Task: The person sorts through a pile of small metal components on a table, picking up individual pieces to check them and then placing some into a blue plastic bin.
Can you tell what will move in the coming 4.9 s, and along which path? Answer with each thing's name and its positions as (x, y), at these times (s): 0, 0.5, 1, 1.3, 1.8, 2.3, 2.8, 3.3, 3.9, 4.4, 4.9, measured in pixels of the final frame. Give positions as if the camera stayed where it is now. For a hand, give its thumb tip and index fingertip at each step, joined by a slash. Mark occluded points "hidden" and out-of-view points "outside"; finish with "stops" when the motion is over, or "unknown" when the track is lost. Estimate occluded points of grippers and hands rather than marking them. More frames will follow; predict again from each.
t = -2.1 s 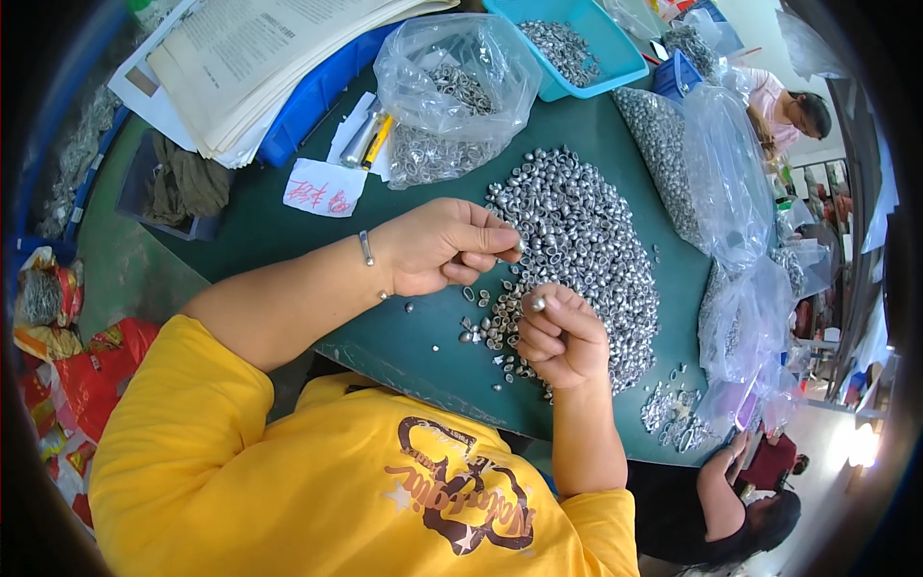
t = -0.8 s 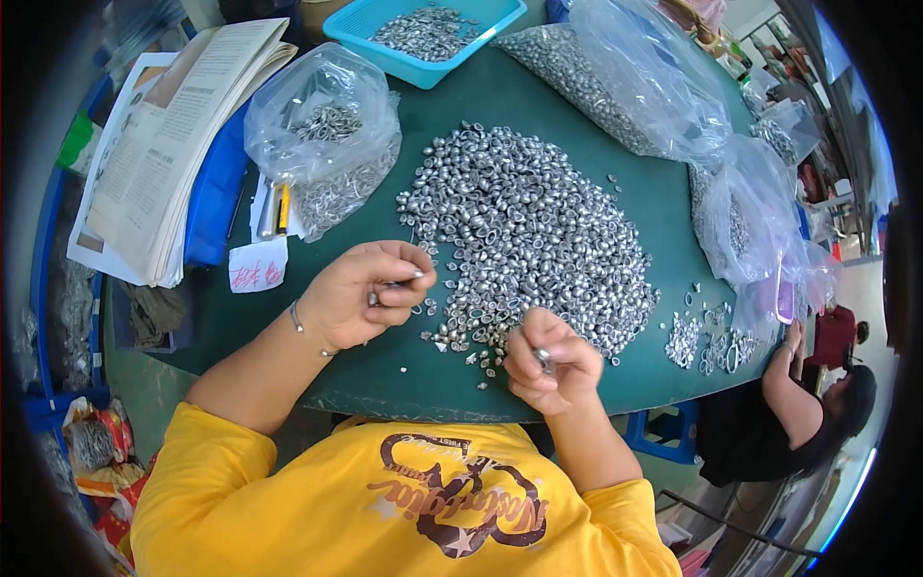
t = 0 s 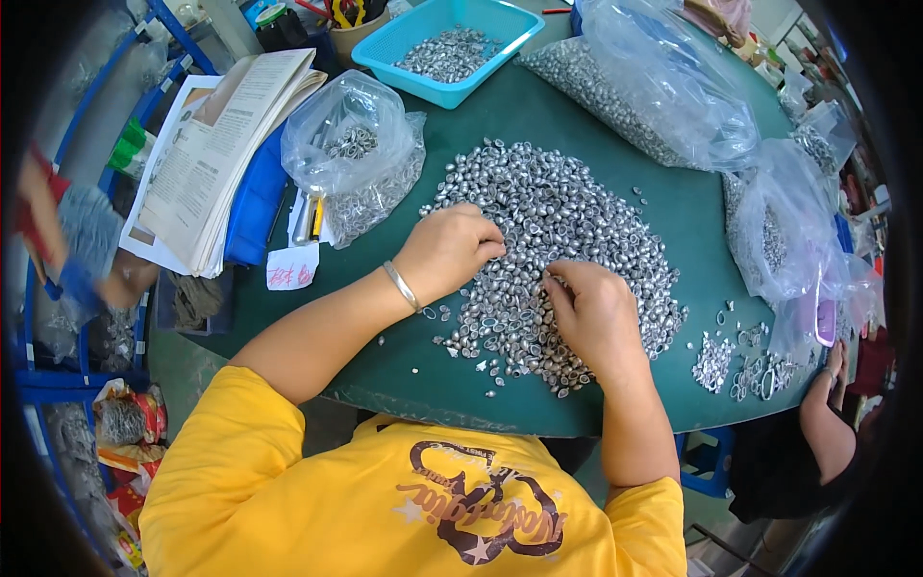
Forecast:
handful of silver metal shells: hidden hidden (513, 248) (558, 237) (550, 242) (543, 247) (536, 252) hidden hidden hidden hidden
handful of silver metal shells: (417, 256) (457, 248) (434, 268) (436, 253) (441, 263) (445, 273) (450, 282) hidden hidden hidden hidden
left hand: (498, 250)/(495, 239) (481, 245)/(486, 244) (457, 226)/(469, 232) (447, 222)/(455, 223) (484, 261)/(483, 253) (483, 252)/(477, 241) (484, 244)/(494, 255) (458, 214)/(467, 223) (493, 249)/(488, 240) (492, 259)/(486, 251) (512, 246)/(513, 240)
right hand: (556, 278)/(558, 274) (517, 236)/(519, 235) (518, 255)/(515, 241) (561, 248)/(560, 229) (519, 245)/(518, 239) (543, 245)/(538, 241) (543, 245)/(529, 238) (528, 233)/(524, 231) (522, 235)/(527, 240) (519, 263)/(528, 259) (526, 265)/(530, 259)

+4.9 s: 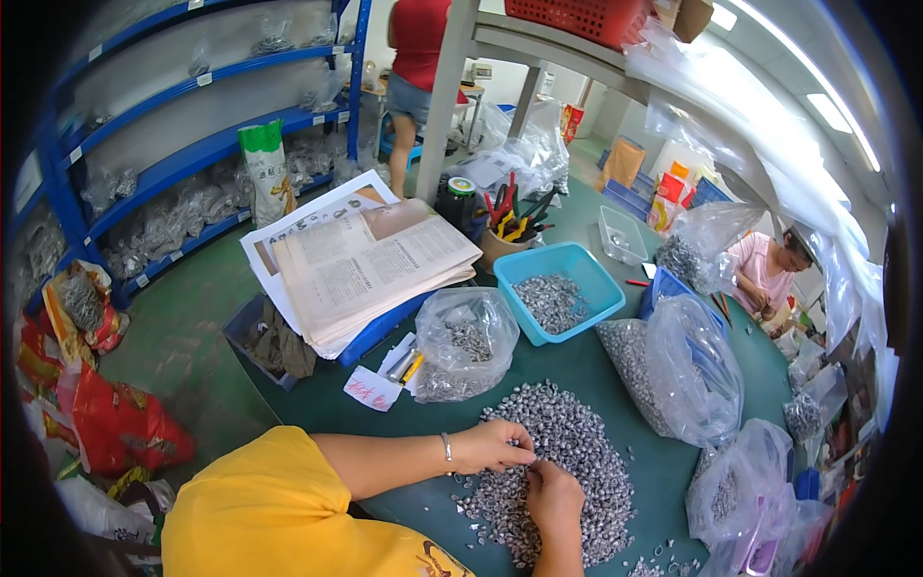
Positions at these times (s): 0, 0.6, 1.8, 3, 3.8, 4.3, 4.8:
interlocked oval metal pieces: hidden hidden hidden hidden hidden (537, 493) (528, 472)
left hand: (533, 457)/(534, 454) (531, 442)/(531, 452) (520, 413)/(530, 422) (525, 426)/(534, 426) (514, 494)/(521, 489) (530, 499)/(536, 486) (523, 473)/(533, 461)
right hand: (532, 473)/(537, 470) (543, 461)/(540, 455) (541, 466)/(541, 465) (744, 356)/(730, 366) (535, 491)/(535, 489) (543, 496)/(542, 489) (523, 499)/(528, 497)

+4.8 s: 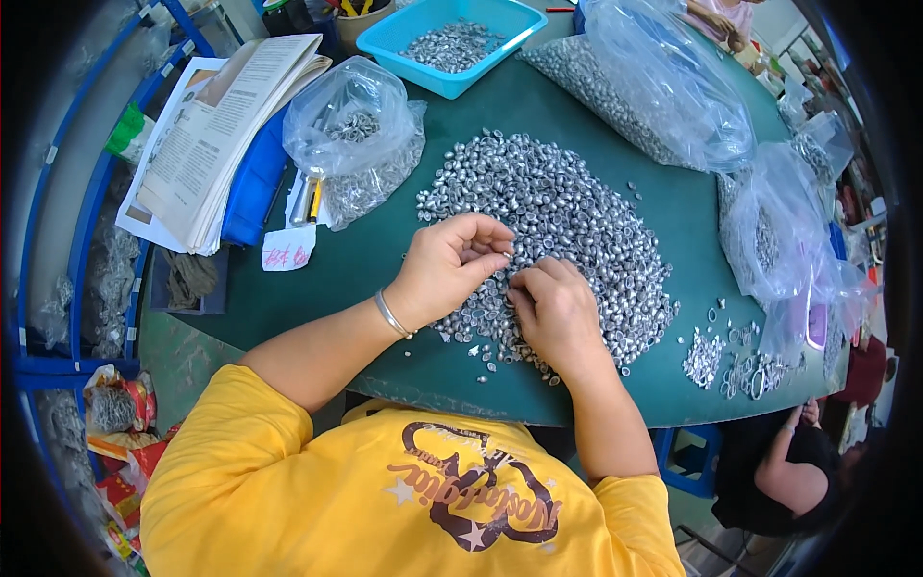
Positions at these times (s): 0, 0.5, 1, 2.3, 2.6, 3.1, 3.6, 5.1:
interlocked oval metal pieces: (508, 255) (517, 273) (505, 264) (523, 291) (523, 288) (518, 284) stops
left hand: (501, 258)/(507, 238) (502, 274)/(506, 265) (499, 267)/(515, 251) (518, 292)/(521, 282) (515, 288)/(520, 278) (509, 275)/(517, 272) (510, 269)/(513, 263) (511, 285)/(513, 287)
right hand: (521, 293)/(526, 288) (533, 277)/(537, 270) (536, 282)/(536, 275) (536, 288)/(530, 279) (536, 285)/(530, 270) (531, 290)/(533, 278) (538, 290)/(534, 284) (530, 289)/(542, 273)

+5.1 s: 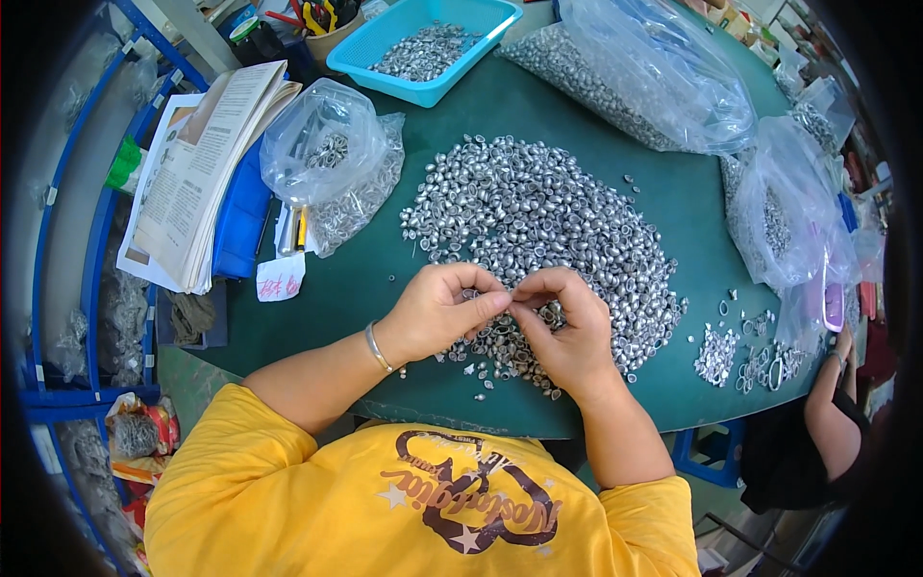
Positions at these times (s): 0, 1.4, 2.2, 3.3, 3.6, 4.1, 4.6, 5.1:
interlocked oval metal pieces: (511, 294) (508, 300) (503, 293) (508, 286) (510, 286) (516, 290) (436, 285) (330, 317)
left hand: (501, 300)/(504, 302) (491, 296)/(498, 293) (497, 292)/(497, 289) (499, 285)/(501, 279) (496, 285)/(502, 279) (506, 286)/(515, 283) (424, 288)/(435, 285) (318, 314)/(322, 304)
right hand: (521, 303)/(530, 287) (524, 299)/(520, 290) (512, 302)/(519, 292) (519, 291)/(522, 278) (520, 289)/(520, 284) (528, 290)/(533, 291) (483, 294)/(479, 288) (318, 277)/(305, 270)

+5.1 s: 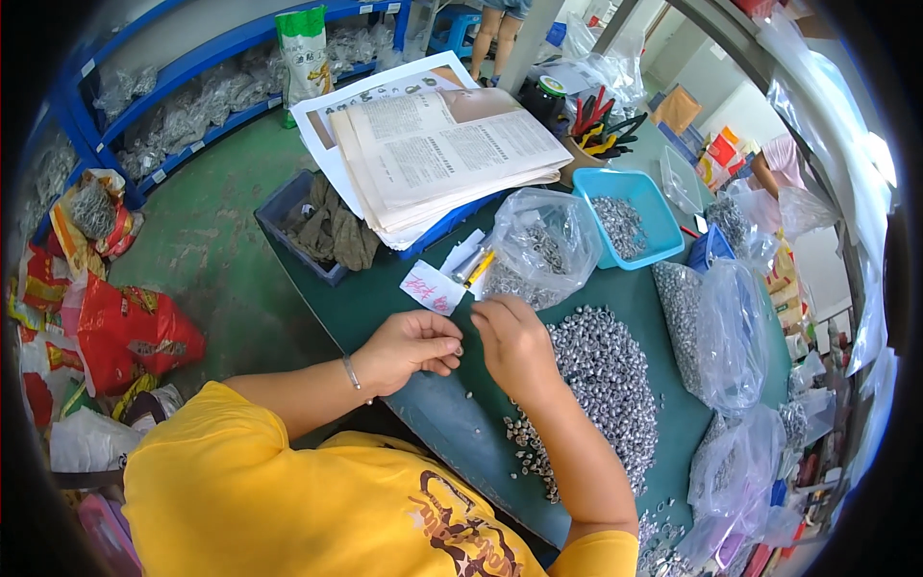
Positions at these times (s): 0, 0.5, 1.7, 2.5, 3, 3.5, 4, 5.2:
thin metal pick tool: hidden hidden (518, 376) (534, 384) (538, 386) (535, 385) (535, 385) (539, 399)
interlocked oval metal pieces: (460, 351) hidden (487, 363) (521, 369) (521, 372) (517, 383) (517, 383) (534, 402)
left hand: (454, 342)/(459, 337) (426, 341)/(435, 337) (481, 350)/(486, 354) (512, 364)/(524, 350) (512, 366)/(523, 358) (511, 371)/(523, 370) (512, 373)/(520, 374) (528, 408)/(531, 392)
right hand: (485, 321)/(484, 309) (447, 263)/(448, 259) (513, 399)/(521, 384) (532, 406)/(540, 398) (536, 405)/(544, 397) (535, 406)/(541, 396) (535, 403)/(540, 396) (548, 400)/(518, 419)

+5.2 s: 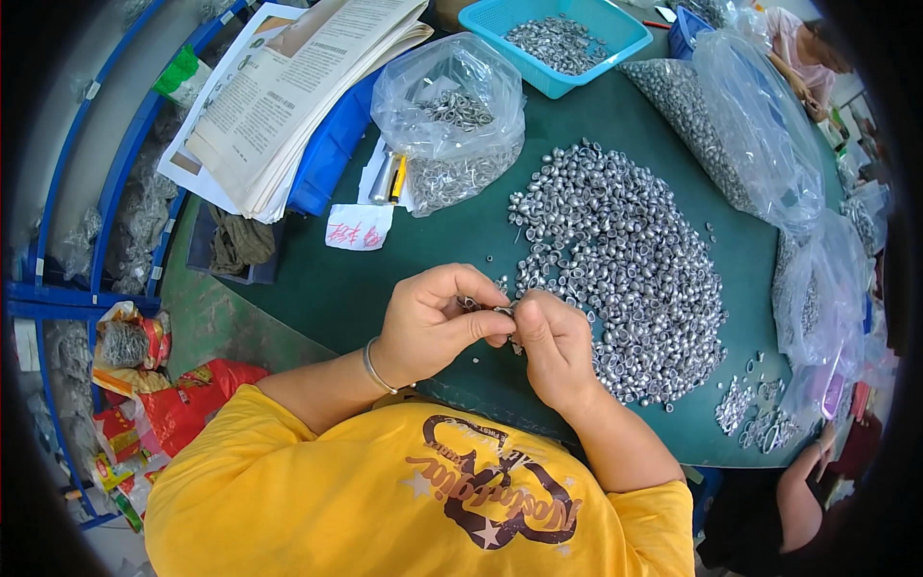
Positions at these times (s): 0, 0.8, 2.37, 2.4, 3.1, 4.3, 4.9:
thin metal pick tool: (503, 310) (511, 301) (475, 291) (475, 292) (470, 293) (522, 301) (528, 298)
interlocked oval metal pieces: (509, 312) (508, 298) (469, 288) (469, 288) (465, 292) (487, 292) (501, 288)
left hand: (504, 321)/(498, 300) (499, 305)/(493, 292) (455, 292)/(458, 285) (456, 293)/(457, 286) (455, 308)/(456, 297) (477, 287)/(479, 283) (491, 283)/(492, 279)
right hand: (520, 306)/(504, 337) (530, 274)/(539, 341) (489, 301)/(491, 297) (492, 301)/(494, 296) (486, 309)/(485, 304) (505, 301)/(512, 295) (510, 300)/(510, 292)

